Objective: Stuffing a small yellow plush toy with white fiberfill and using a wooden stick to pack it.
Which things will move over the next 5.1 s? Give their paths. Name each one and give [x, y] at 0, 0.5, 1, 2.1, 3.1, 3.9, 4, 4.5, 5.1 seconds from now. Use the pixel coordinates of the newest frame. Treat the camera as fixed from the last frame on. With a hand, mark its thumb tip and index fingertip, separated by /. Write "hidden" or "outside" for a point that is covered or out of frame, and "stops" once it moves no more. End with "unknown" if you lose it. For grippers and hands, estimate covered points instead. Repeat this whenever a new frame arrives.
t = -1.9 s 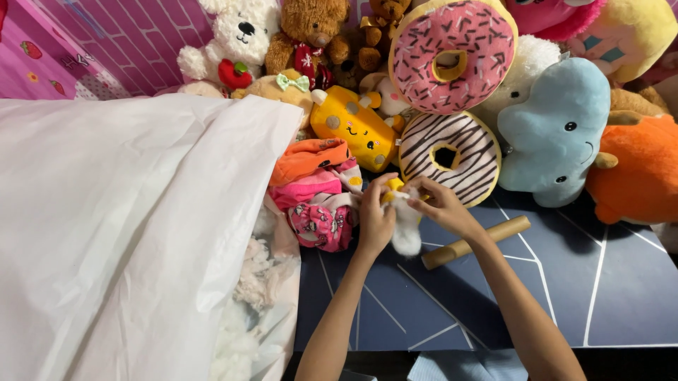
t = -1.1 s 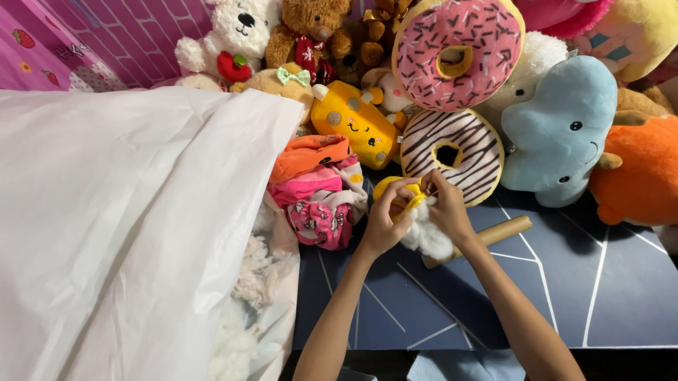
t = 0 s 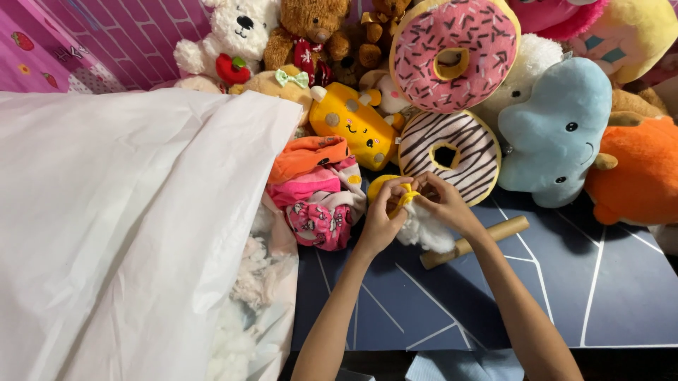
small yellow plush toy: [393, 193] [394, 194] [392, 191] [402, 195] [393, 193] [403, 207] [402, 209] [404, 211] [398, 214]
wad of white fiberfill: [425, 228] [418, 231] [403, 226] [418, 235] [402, 228] [416, 215] [408, 212] [410, 208] [395, 210]
left hand: [403, 211]/[412, 179] [406, 214]/[409, 184] [387, 204]/[390, 175] [404, 214]/[405, 174] [388, 196]/[363, 163] [404, 209]/[401, 170] [398, 205]/[400, 172] [395, 213]/[399, 172] [383, 209]/[394, 178]
right hand: [411, 200]/[410, 190] [419, 206]/[414, 198] [403, 203]/[401, 196] [408, 207]/[416, 200] [396, 209]/[406, 197] [410, 201]/[414, 188] [406, 198]/[408, 190] [422, 211]/[415, 185] [405, 209]/[404, 201]

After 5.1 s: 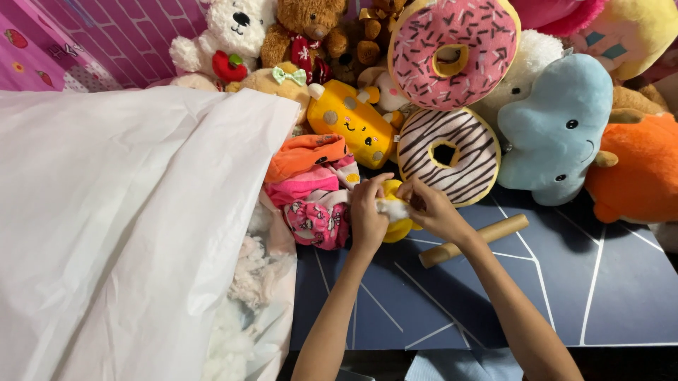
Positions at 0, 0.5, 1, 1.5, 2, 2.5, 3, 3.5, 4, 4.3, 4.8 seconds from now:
small yellow plush toy: [396, 213] [401, 214] [399, 213] [409, 222] [403, 220] [398, 211] [396, 209] [405, 216] [394, 202] [401, 204] [408, 207]
wad of white fiberfill: [393, 208] [401, 205] [401, 205] [411, 218] [398, 224] [399, 208] [394, 202] [396, 201] [398, 199] [399, 199] [416, 197]
left hand: [381, 208]/[392, 176] [396, 212]/[400, 174] [384, 204]/[395, 173] [405, 208]/[418, 184] [390, 215]/[401, 177] [386, 198]/[393, 173] [388, 189]/[378, 167] [413, 204]/[401, 173] [387, 203]/[385, 165] [389, 204]/[393, 169] [393, 205]/[397, 168]
right hand: [403, 207]/[402, 200] [408, 206]/[406, 194] [409, 209]/[405, 193] [422, 199]/[413, 190] [413, 206]/[413, 205] [397, 206]/[402, 188] [397, 204]/[399, 182] [416, 205]/[420, 188] [395, 207]/[405, 184] [403, 207]/[401, 176] [418, 198]/[418, 176]

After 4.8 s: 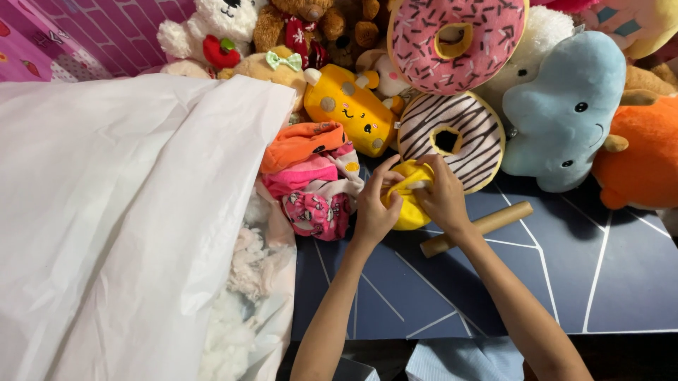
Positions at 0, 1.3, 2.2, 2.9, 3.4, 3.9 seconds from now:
small yellow plush toy: [409, 196] [396, 183] [391, 195] [395, 197] [408, 201] [397, 204]
left hand: [394, 194]/[397, 156] [404, 184]/[406, 181] [381, 186]/[390, 165] [386, 190]/[393, 169] [404, 201]/[416, 178] [387, 178]/[393, 166]
right hand: [419, 186]/[420, 163] [411, 181]/[416, 177] [406, 196]/[397, 183] [406, 195]/[395, 175] [416, 188]/[419, 180] [408, 185]/[393, 167]

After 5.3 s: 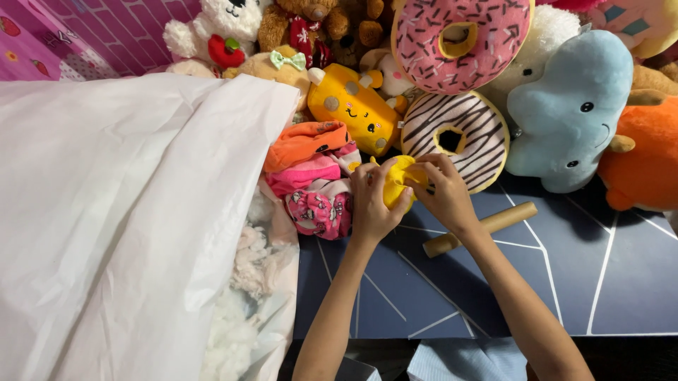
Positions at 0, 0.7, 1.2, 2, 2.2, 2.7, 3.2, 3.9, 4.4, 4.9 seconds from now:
small yellow plush toy: [398, 183] [405, 186] [402, 192] [383, 201] stops
wad of white fiberfill: hidden hidden hidden hidden hidden hidden hidden hidden [268, 295] [289, 245]
left hand: [410, 192]/[394, 159] [427, 211]/[405, 183] [393, 194]/[396, 171] [353, 219]/[350, 193] [277, 297]/[269, 263] outside outside/[197, 362] [229, 365]/[206, 333] [238, 331]/[247, 262] [244, 319]/[218, 291]
right hand: [407, 180]/[412, 169] [416, 174]/[423, 168] [403, 183]/[406, 171] [419, 175]/[408, 170] [370, 216]/[358, 211] [229, 380]/[196, 360] [234, 330]/[215, 320] [245, 328]/[227, 300] [272, 299]/[254, 299] [309, 247]/[300, 237]

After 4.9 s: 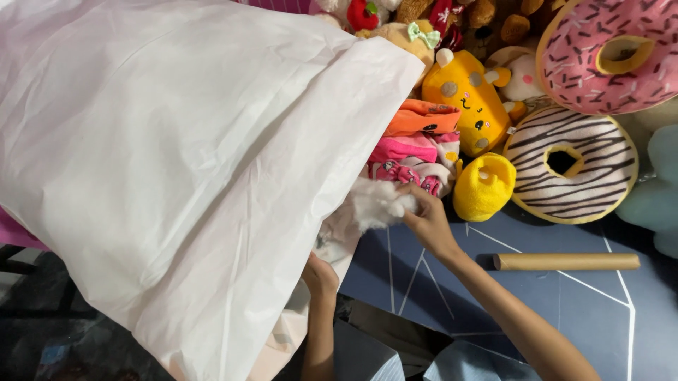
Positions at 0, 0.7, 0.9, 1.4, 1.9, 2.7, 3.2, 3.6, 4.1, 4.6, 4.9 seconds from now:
small yellow plush toy: [483, 187] [483, 187] [483, 187] [497, 190] [480, 198] [487, 198] [486, 197] [486, 193] [482, 190] [481, 188] [476, 188]
wad of white fiberfill: [377, 203] [523, 184] [545, 179] [537, 182] [499, 172] [489, 175] [500, 175] [491, 180] [498, 169] [494, 167] [491, 166]
left hand: [325, 250]/[305, 220] [492, 205]/[517, 170] [513, 184]/[536, 170] [508, 180]/[527, 155] [475, 169]/[489, 153] [488, 177]/[499, 146] [478, 163]/[491, 147] [489, 170]/[509, 137] [467, 176]/[500, 140] [466, 167]/[474, 152] [465, 165]/[466, 158]
right hand: [394, 212]/[390, 200] [529, 190]/[546, 173] [544, 183]/[552, 168] [532, 184]/[540, 176] [499, 182]/[506, 174] [506, 187]/[505, 185] [503, 172]/[500, 164] [503, 179]/[502, 153] [506, 175]/[510, 144] [522, 283]/[516, 253] [526, 260]/[538, 260]

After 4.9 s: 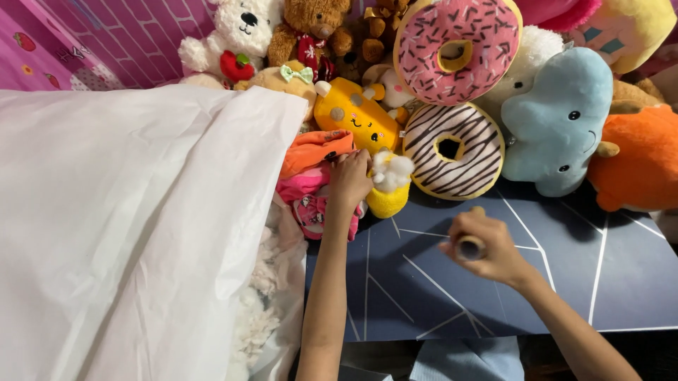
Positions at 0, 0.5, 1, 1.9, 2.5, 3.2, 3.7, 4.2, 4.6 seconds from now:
brown wooden stick: [472, 233] [421, 164] [427, 161] [416, 167] [468, 157] [414, 160] [449, 156] [417, 167] [413, 169]
left hand: [370, 177]/[369, 171] [380, 177]/[371, 173] [381, 176]/[369, 175] [393, 176]/[382, 180] [391, 178]/[379, 175] [389, 170]/[386, 171] [390, 175]/[380, 177] [391, 170]/[377, 174] [392, 169]/[385, 170]
right hand: [440, 250]/[448, 246] [416, 141]/[427, 164] [430, 136]/[436, 163] [398, 156]/[408, 177] [474, 133]/[479, 160] [394, 152]/[403, 169] [462, 130]/[464, 155] [402, 150]/[408, 169] [399, 154]/[406, 175]

